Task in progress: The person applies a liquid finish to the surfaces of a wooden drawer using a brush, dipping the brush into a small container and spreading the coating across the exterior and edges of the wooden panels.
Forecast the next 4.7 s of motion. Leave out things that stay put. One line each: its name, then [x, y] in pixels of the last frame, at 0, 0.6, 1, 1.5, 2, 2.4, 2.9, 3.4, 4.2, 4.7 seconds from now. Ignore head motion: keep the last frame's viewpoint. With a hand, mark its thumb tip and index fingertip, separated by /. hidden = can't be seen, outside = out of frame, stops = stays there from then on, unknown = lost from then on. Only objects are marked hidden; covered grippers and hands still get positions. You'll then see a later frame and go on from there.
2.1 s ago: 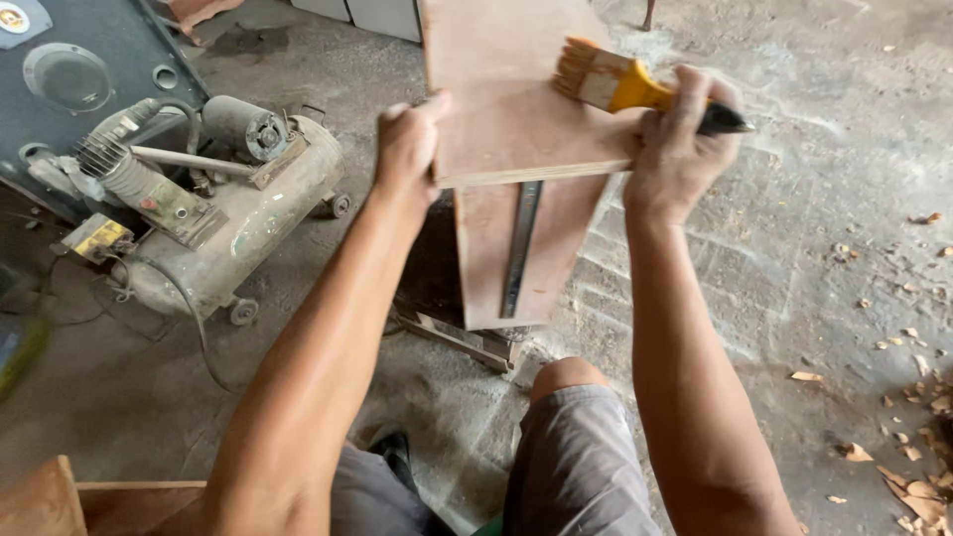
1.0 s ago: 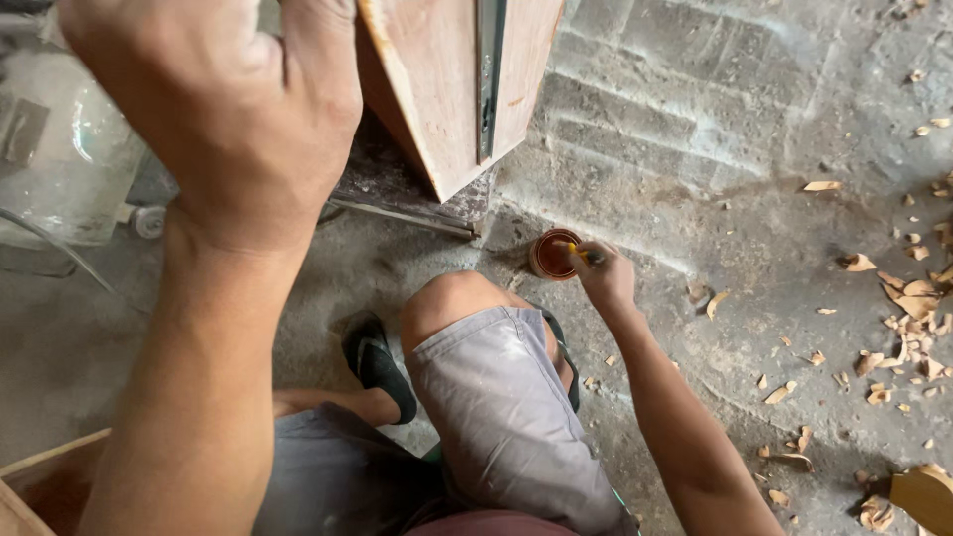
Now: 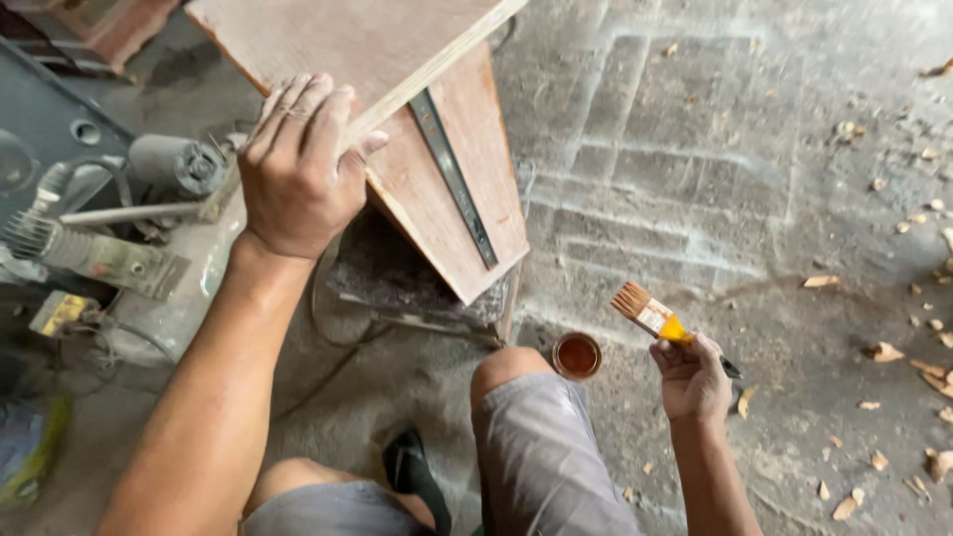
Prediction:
wooden drawer with metal slide: [410, 127] [316, 145] [334, 134] [352, 133] [357, 129] [354, 128] [361, 124] [339, 148] [324, 152] [365, 141]
yellow-handled paintbrush: [670, 328] [350, 96] [407, 97] outside outside outside outside outside [223, 17] [269, 91]
left hand: [385, 126]/[344, 92] [143, 4]/outside outside outside outside outside outside outside outside outside
right hand: [701, 342]/[694, 336] [377, 140]/[360, 87] [434, 134]/[417, 106] [377, 17]/outside outside outside outside outside [259, 33]/[228, 10] [294, 135]/[259, 98]

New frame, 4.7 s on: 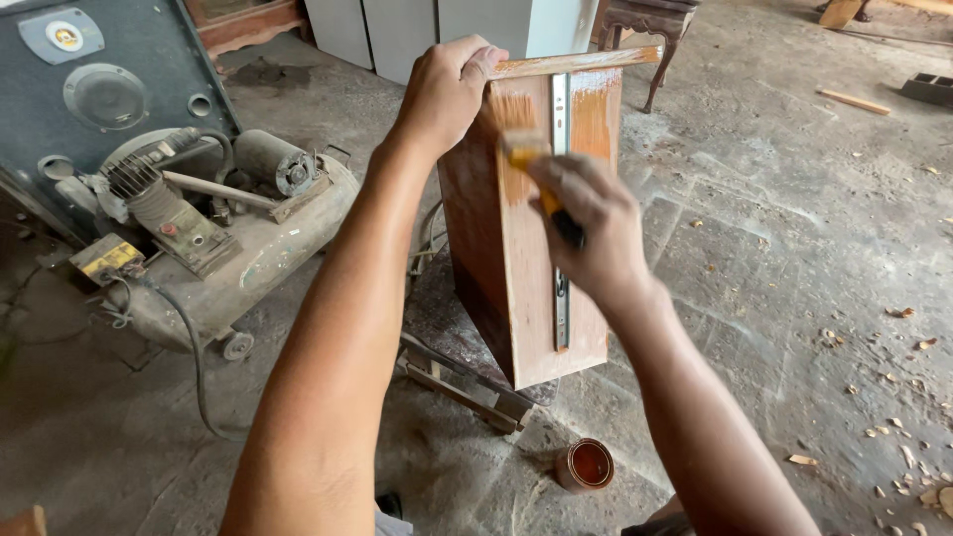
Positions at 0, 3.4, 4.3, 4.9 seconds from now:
yellow-handled paintbrush: [536, 171] [630, 404] [541, 355] [509, 163]
right hand: [533, 205]/[530, 173] [607, 421]/[611, 410] [545, 380]/[537, 368] [514, 176]/[505, 159]

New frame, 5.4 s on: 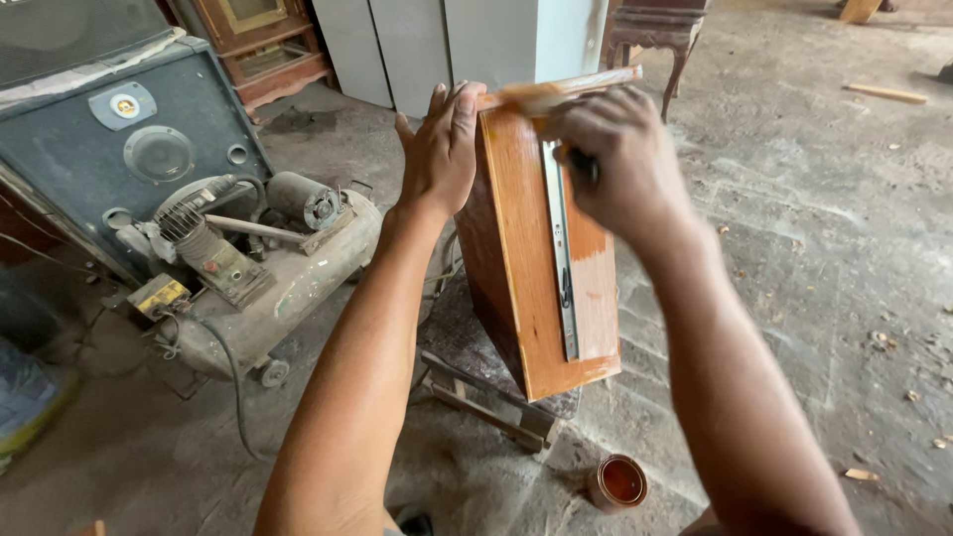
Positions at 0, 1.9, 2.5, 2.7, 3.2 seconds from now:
wooden drawer with metal slide: [539, 238] hidden [537, 233] [528, 232] [517, 224]
yellow-handled paintbrush: [548, 122] [620, 396] [624, 325] [651, 179] [647, 220]
right hand: [565, 132]/[554, 122] [628, 398]/[627, 394] [634, 316]/[630, 325] [661, 179]/[655, 181] [662, 230]/[657, 228]

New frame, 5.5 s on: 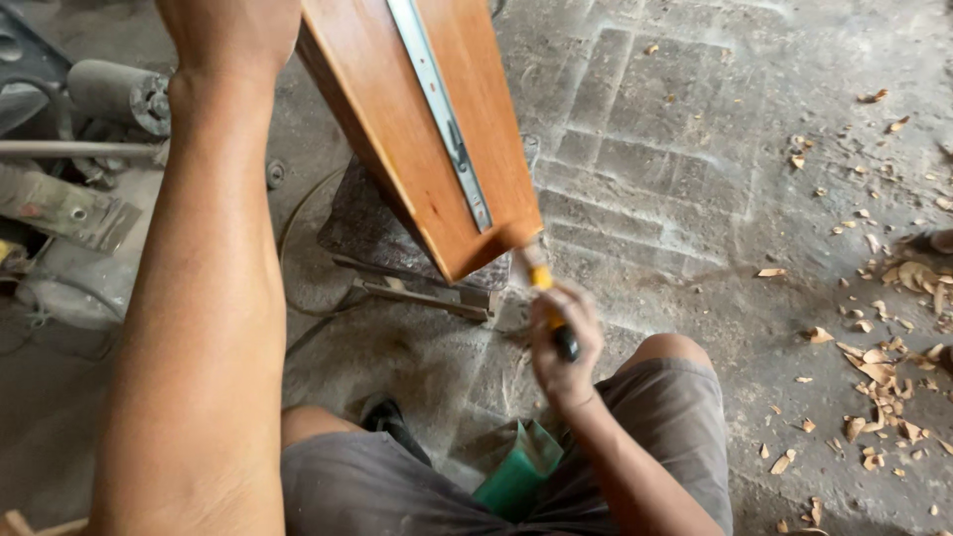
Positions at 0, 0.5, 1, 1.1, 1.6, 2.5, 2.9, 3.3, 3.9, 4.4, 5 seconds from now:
wooden drawer with metal slide: hidden hidden hidden [427, 100] [433, 97] [427, 97] [411, 108] [398, 112] [408, 91] [438, 77] [417, 153]
yellow-handled paintbrush: [543, 286] [466, 322] [492, 310] [562, 262] [604, 7] [646, 8] outside [577, 106] [628, 164] [453, 131] [658, 255]
right hand: [519, 307]/[517, 297] [480, 371]/[460, 344] [500, 348]/[496, 321] [540, 290]/[553, 268] [567, 17]/outside [589, 21]/outside outside [551, 89]/[583, 43] [653, 127]/[637, 136] [492, 157]/[488, 129] [641, 252]/[646, 252]

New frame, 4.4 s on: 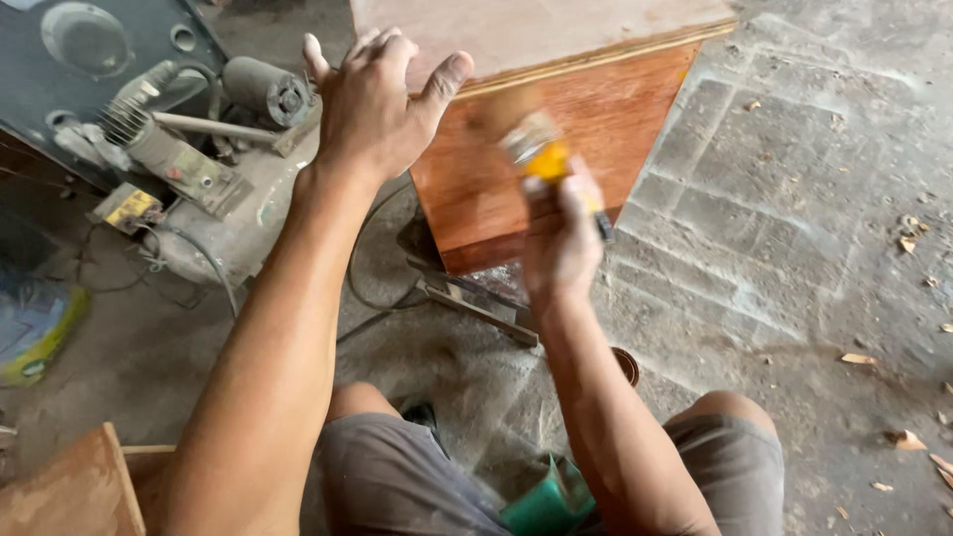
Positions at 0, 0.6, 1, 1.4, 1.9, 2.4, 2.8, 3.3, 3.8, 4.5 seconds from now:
wooden drawer with metal slide: [536, 112] [578, 161] stops
yellow-handled paintbrush: [548, 161] [725, 312] [700, 328] [722, 335] outside [427, 140] [502, 128] [749, 111] [670, 169] [775, 120]
small open can of wood finish: [624, 368] [624, 368] [623, 370] [660, 347] [700, 170] outside outside outside outside [476, 37]
left hand: [452, 62]/[415, 72] [611, 416]/[577, 360] [616, 416]/[586, 361] [649, 396]/[614, 340] [669, 337]/[635, 204] [451, 225]/[350, 60] [448, 201]/[357, 65] [505, 163]/[424, 38] [507, 171]/[404, 68] [498, 203]/[433, 123]
right hand: [580, 189]/[580, 164] [707, 306]/[712, 307] [690, 326]/[692, 322] [715, 331]/[721, 329] outside [408, 157]/[427, 136] [509, 110]/[524, 120] [800, 94]/[793, 103] [668, 179]/[670, 161] [756, 133]/[769, 118]

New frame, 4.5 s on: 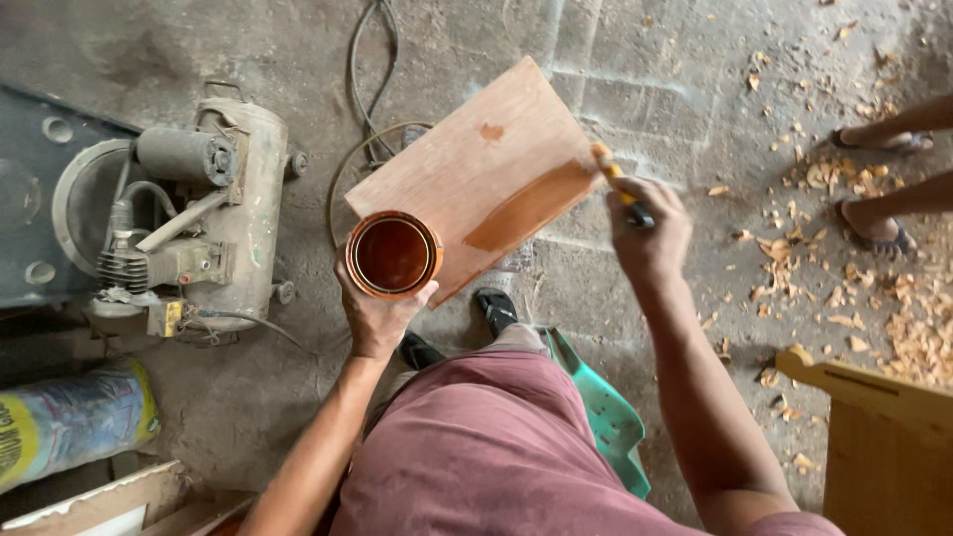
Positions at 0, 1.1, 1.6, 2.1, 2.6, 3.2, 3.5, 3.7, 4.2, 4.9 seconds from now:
yellow-handled paintbrush: [619, 186] [465, 267] [452, 287] [372, 244] [411, 261] [418, 260] [399, 259] [370, 179] [436, 135] [461, 101]
small open can of wood finish: [392, 255] [293, 322] [295, 319] [294, 329] [289, 331] [300, 327] [298, 329] [295, 327] [299, 324] [315, 298]
left hand: [434, 282]/[353, 236] [348, 342]/[245, 313] [350, 340]/[249, 312] [347, 344]/[243, 322] [340, 336]/[236, 318] [350, 341]/[247, 317] [349, 340]/[241, 317] [348, 341]/[243, 317] [348, 336]/[247, 309] [365, 327]/[269, 286]
right hand: [608, 197]/[615, 184] [478, 273]/[470, 260] [460, 289]/[452, 275] [391, 268]/[368, 252] [434, 270]/[412, 265] [438, 276]/[420, 264] [402, 261]/[388, 248] [378, 184]/[375, 173] [432, 128]/[438, 128] [444, 115]/[444, 113]

